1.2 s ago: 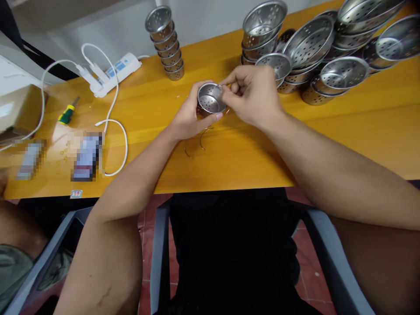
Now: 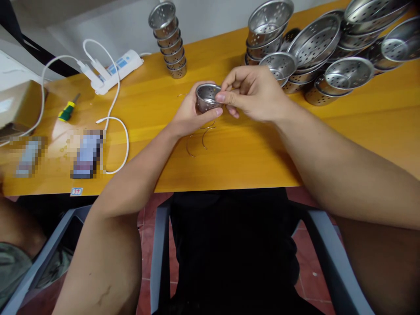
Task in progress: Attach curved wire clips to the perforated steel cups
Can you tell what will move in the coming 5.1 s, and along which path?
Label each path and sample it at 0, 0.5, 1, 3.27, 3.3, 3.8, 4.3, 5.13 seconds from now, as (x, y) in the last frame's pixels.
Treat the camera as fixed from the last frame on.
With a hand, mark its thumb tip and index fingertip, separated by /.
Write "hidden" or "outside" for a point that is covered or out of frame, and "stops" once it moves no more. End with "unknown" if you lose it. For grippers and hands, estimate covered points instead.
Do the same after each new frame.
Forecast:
perforated steel cup: (208, 97) (209, 98) (204, 92) (283, 55) stops
curved wire clip: (214, 101) (213, 104) (204, 102) hidden hidden hidden hidden hidden
left hand: (216, 118)/(215, 86) (216, 119)/(216, 87) (210, 111)/(205, 76) (205, 101)/(199, 77) (204, 100)/(197, 77) (194, 95)/(188, 84) (170, 76)/(155, 65) (175, 42)/(157, 13)
right hand: (210, 103)/(222, 97) (207, 106)/(222, 101) (210, 95)/(211, 86) (276, 18)/(275, 38) (276, 18)/(275, 38) (204, 119)/(207, 116) (212, 106)/(211, 105) (214, 110)/(211, 108)

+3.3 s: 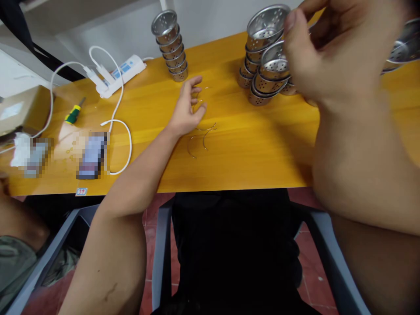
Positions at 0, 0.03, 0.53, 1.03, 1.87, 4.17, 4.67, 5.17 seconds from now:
perforated steel cup: (168, 38) (168, 38) (168, 38) (168, 38) (165, 41) hidden (211, 95) (204, 99)
perforated steel cup: (165, 25) (165, 25) (165, 25) (165, 25) (161, 28) hidden (221, 88) (218, 91)
perforated steel cup: (171, 47) (171, 47) (171, 47) (171, 47) hidden hidden (206, 102) (199, 102)
left hand: (206, 104)/(200, 80) (205, 102)/(198, 80) (196, 97)/(189, 86) (172, 79)/(158, 69) (177, 47)/(160, 20) unknown
right hand: (273, 25)/(273, 43) (273, 25)/(273, 43) (205, 121)/(208, 118) (213, 108)/(212, 107) (215, 112)/(213, 110) (206, 108)/(212, 96) (200, 111)/(206, 71) (196, 122)/(198, 74)

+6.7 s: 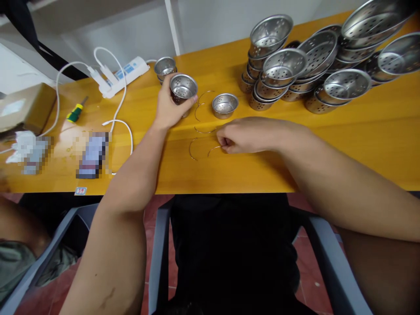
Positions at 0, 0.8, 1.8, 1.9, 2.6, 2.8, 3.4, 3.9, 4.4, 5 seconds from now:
perforated steel cup: (183, 88) (183, 88) (202, 94) (205, 95) (215, 102) (215, 101) (205, 99) (208, 91) (209, 97) (212, 100)
curved wire clip: (213, 149) (218, 155) (220, 88) (222, 88) (227, 95) (225, 96) hidden hidden hidden (227, 97)
left hand: (197, 97)/(184, 73) (195, 96)/(182, 74) (212, 111)/(203, 78) (211, 114)/(205, 78) (223, 128)/(217, 85) (224, 130)/(217, 84) (217, 120)/(204, 82) (217, 107)/(205, 72) (217, 116)/(207, 80) (219, 121)/(213, 82)
right hand: (228, 146)/(224, 149) (225, 151)/(224, 152) (211, 94)/(217, 94) (213, 92)/(221, 92) (212, 96)/(218, 95) (211, 95)/(215, 93) (211, 93)/(217, 88) (221, 81)/(221, 79) (219, 84)/(217, 83) (212, 92)/(219, 91)

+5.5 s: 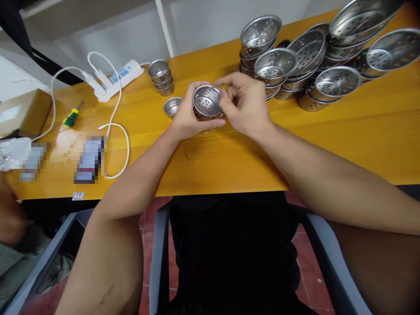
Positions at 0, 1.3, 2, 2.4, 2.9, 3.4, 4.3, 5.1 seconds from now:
perforated steel cup: (207, 102) (204, 103) (205, 103) (198, 96) (205, 97) (227, 84) (282, 53) (283, 54)
perforated steel cup: (218, 107) (218, 107) (218, 107) (218, 107) (218, 107) (218, 107) (218, 106) (191, 87)
curved wire clip: (219, 99) (208, 107) (206, 109) (200, 104) hidden hidden hidden hidden
left hand: (217, 128)/(206, 81) (217, 117)/(211, 91) (217, 119)/(211, 90) (215, 103)/(202, 73) (218, 112)/(205, 73) (209, 107)/(200, 75) (215, 125)/(215, 114) (200, 96)/(182, 70)
right hand: (205, 94)/(210, 93) (205, 109)/(217, 105) (201, 108)/(215, 107) (201, 112)/(208, 94) (196, 123)/(194, 109) unknown

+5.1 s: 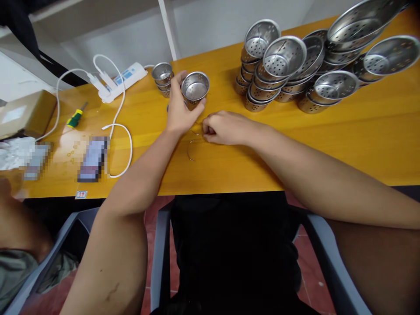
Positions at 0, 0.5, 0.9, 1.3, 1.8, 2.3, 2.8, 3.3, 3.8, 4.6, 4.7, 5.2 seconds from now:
perforated steel cup: (195, 89) (198, 90) (197, 91) (195, 91) (192, 93) (203, 94) (207, 100) (213, 106) (213, 107) (209, 106) stops
curved wire clip: (202, 134) (213, 137) (214, 133) (215, 123) (219, 108) (222, 93) (225, 89) (226, 100) (223, 104) (215, 110) stops
left hand: (203, 98)/(185, 72) (203, 102)/(187, 72) (206, 100)/(183, 66) (208, 100)/(190, 77) (208, 99)/(187, 78) (215, 104)/(199, 74) (215, 114)/(207, 86) (220, 125)/(213, 90) (220, 126)/(214, 94) (212, 128)/(212, 94) (212, 127)/(211, 94) (215, 122)/(213, 94)
right hand: (210, 136)/(207, 139) (224, 143)/(220, 140) (224, 141)/(225, 141) (219, 130)/(216, 127) (207, 108)/(213, 110) (209, 91)/(215, 95) (212, 87)/(217, 91) (211, 96)/(224, 98) (209, 97)/(217, 101) (213, 113)/(220, 109) (212, 115)/(219, 109) (217, 116)/(218, 109)

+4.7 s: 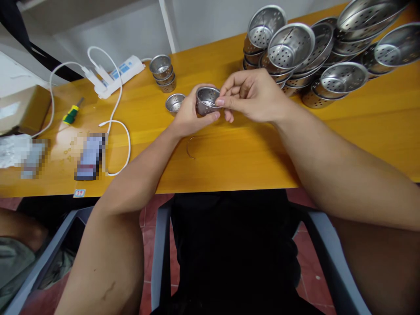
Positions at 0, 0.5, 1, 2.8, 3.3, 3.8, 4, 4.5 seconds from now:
perforated steel cup: (207, 100) (208, 100) (202, 92) hidden (357, 69) stops
perforated steel cup: (175, 104) (175, 104) (175, 104) (175, 104) (177, 102) (172, 89) stops
curved wire clip: (213, 105) (213, 106) (202, 99) hidden hidden hidden hidden hidden
left hand: (212, 123)/(211, 88) (215, 117)/(213, 88) (209, 106)/(202, 77) (193, 93)/(189, 82) (190, 106)/(174, 89) (188, 101)/(171, 73) (189, 100)/(175, 76) (189, 99)/(176, 79)
right hand: (212, 109)/(219, 103) (217, 111)/(218, 104) (210, 104)/(209, 85) unknown

